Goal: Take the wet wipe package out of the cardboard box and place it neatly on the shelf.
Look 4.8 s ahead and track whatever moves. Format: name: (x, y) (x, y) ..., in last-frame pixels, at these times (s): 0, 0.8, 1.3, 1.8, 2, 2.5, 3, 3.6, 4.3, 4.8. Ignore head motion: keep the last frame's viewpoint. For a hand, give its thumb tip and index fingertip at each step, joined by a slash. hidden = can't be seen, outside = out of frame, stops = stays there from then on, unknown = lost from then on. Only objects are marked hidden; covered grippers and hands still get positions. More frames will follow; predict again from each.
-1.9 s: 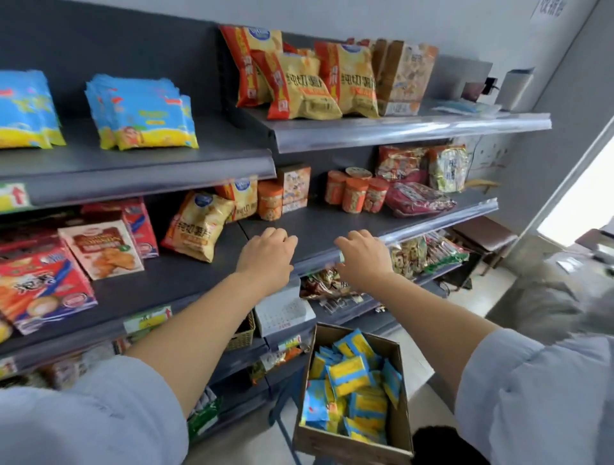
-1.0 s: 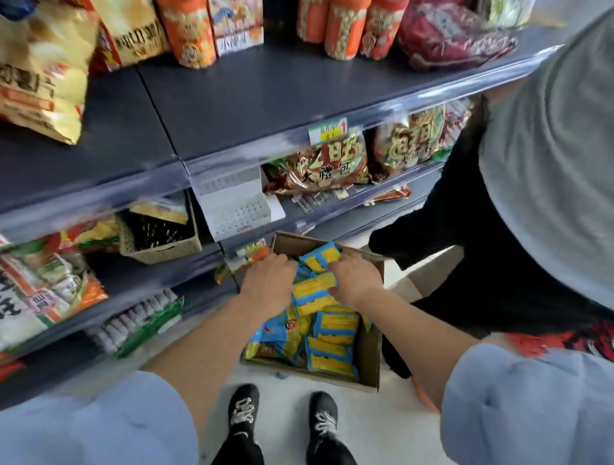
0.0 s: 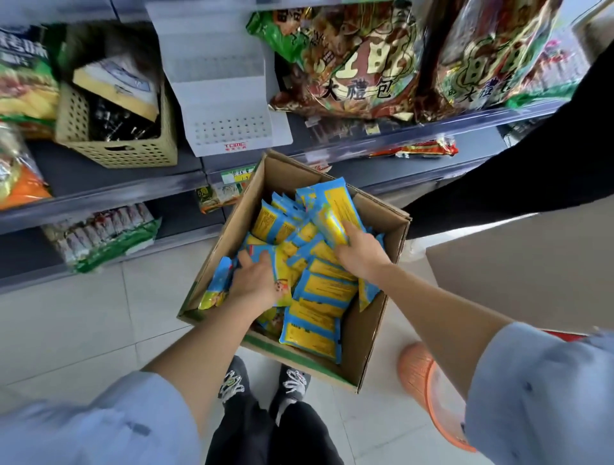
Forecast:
blue and yellow wet wipe pack: (270, 272) (264, 258) (264, 276) (270, 273) (257, 271) outside hidden hidden hidden hidden
blue and yellow wet wipe pack: (329, 223) (322, 254) (304, 249) (305, 240) (295, 225) outside hidden hidden hidden hidden
left hand: (281, 290)/(263, 254) (245, 248)/(241, 232) (249, 268)/(250, 255) (251, 261)/(256, 249) (233, 257)/(247, 245) outside unknown
right hand: (337, 248)/(337, 223) (327, 237)/(328, 230) (307, 259)/(321, 217) (314, 259)/(325, 245) (315, 226)/(322, 213) (54, 111)/(47, 74) unknown

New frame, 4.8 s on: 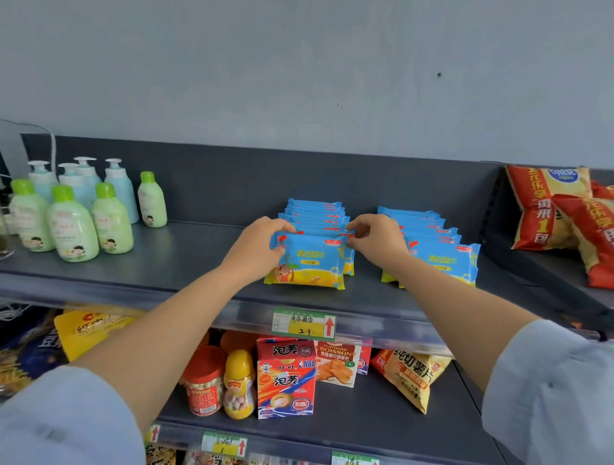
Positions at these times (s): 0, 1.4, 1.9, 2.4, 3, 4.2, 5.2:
blue and yellow wet wipe pack: (309, 261) (319, 252) (309, 254) stops
blue and yellow wet wipe pack: (326, 237) (348, 249) hidden hidden hidden hidden hidden
left hand: (285, 248)/(295, 231) (301, 258)/(301, 218) (397, 296)/(401, 258) outside outside outside outside
right hand: (348, 239)/(348, 228) (362, 256)/(360, 230) (465, 312)/(471, 277) outside outside outside outside

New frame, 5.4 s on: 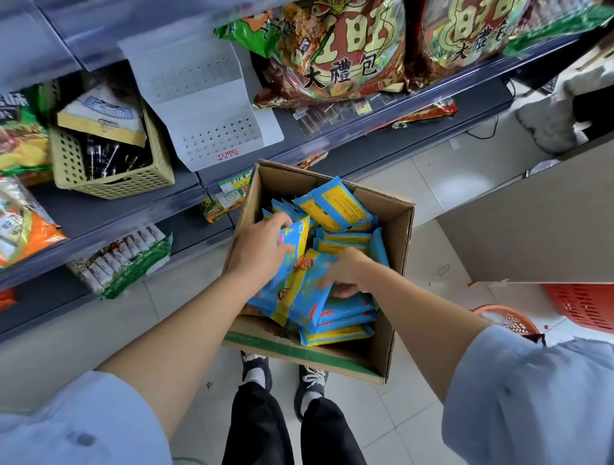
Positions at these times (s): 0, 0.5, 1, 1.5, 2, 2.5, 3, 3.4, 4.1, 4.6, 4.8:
blue and yellow wet wipe pack: (288, 251) (287, 258) (282, 252) outside hidden hidden hidden hidden hidden hidden hidden
blue and yellow wet wipe pack: (305, 290) (323, 264) (332, 250) (98, 190) hidden hidden hidden hidden hidden hidden hidden
left hand: (291, 239)/(288, 222) (280, 280)/(270, 263) (268, 237)/(261, 230) outside unknown
right hand: (316, 288)/(329, 274) (341, 284)/(342, 270) (343, 239)/(341, 225) (122, 165)/(117, 141) unknown

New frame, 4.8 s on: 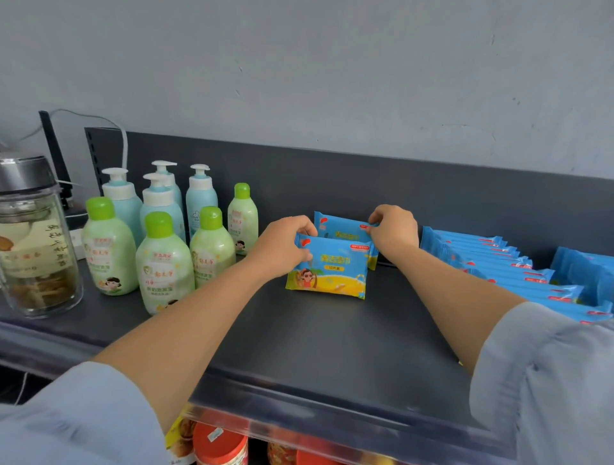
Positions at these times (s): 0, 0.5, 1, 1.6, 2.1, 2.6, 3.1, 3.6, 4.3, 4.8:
blue and yellow wet wipe pack: (329, 267) (334, 252) (345, 249) (347, 246) (344, 242) (341, 234) (341, 234) (341, 234) (341, 234) hidden
blue and yellow wet wipe pack: (345, 234) (349, 227) (355, 222) (355, 220) hidden hidden hidden hidden hidden hidden
left hand: (310, 252)/(313, 235) (315, 235)/(319, 220) (324, 244)/(331, 218) (324, 244)/(331, 215) (319, 255)/(327, 213) (331, 283)/(335, 239) (410, 415)/(398, 352) outside outside unknown
right hand: (370, 224)/(371, 221) (383, 225)/(373, 216) (382, 231)/(375, 216) (370, 245)/(372, 220) (365, 258)/(374, 218) (394, 290)/(393, 255) (498, 419)/(482, 343) outside unknown

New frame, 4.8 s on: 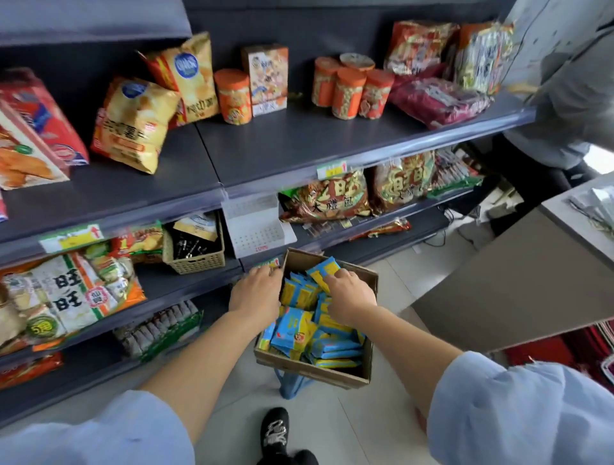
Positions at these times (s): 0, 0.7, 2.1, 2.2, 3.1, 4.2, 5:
blue and yellow wet wipe pack: hidden (329, 344) (314, 335) (313, 337) (258, 283) outside hidden
blue and yellow wet wipe pack: hidden hidden (326, 321) (331, 332) (306, 288) outside hidden
left hand: (275, 296)/(278, 274) (326, 352)/(318, 336) (314, 329)/(306, 318) (305, 345)/(299, 330) (241, 279)/(241, 266) unknown
right hand: (333, 301)/(327, 280) (347, 344)/(343, 333) (338, 330)/(329, 315) (341, 338)/(332, 317) (312, 278)/(312, 272) outside unknown

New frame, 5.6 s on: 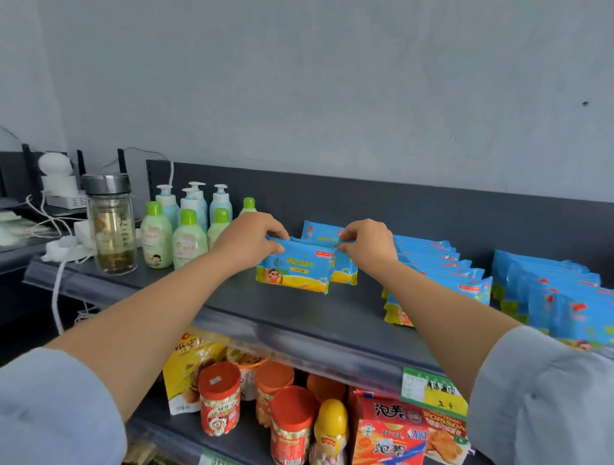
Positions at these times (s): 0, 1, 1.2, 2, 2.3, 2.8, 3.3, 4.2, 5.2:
blue and yellow wet wipe pack: (296, 266) (314, 252) (315, 253) (326, 252) (325, 251) (327, 249) (327, 249) (327, 249) hidden
blue and yellow wet wipe pack: (336, 259) (332, 238) (331, 236) (330, 233) (329, 232) hidden hidden hidden hidden
left hand: (281, 245)/(286, 238) (301, 246)/(308, 226) (305, 246)/(311, 226) (307, 248)/(314, 225) (308, 249)/(312, 224) (308, 246)/(307, 223) (329, 252)/(332, 237) outside/(605, 448) unknown
right hand: (340, 242)/(342, 238) (354, 235)/(344, 229) (354, 235)/(347, 231) (336, 248)/(344, 232) (336, 250)/(343, 233) (346, 247)/(351, 228) (388, 263)/(398, 243) outside unknown

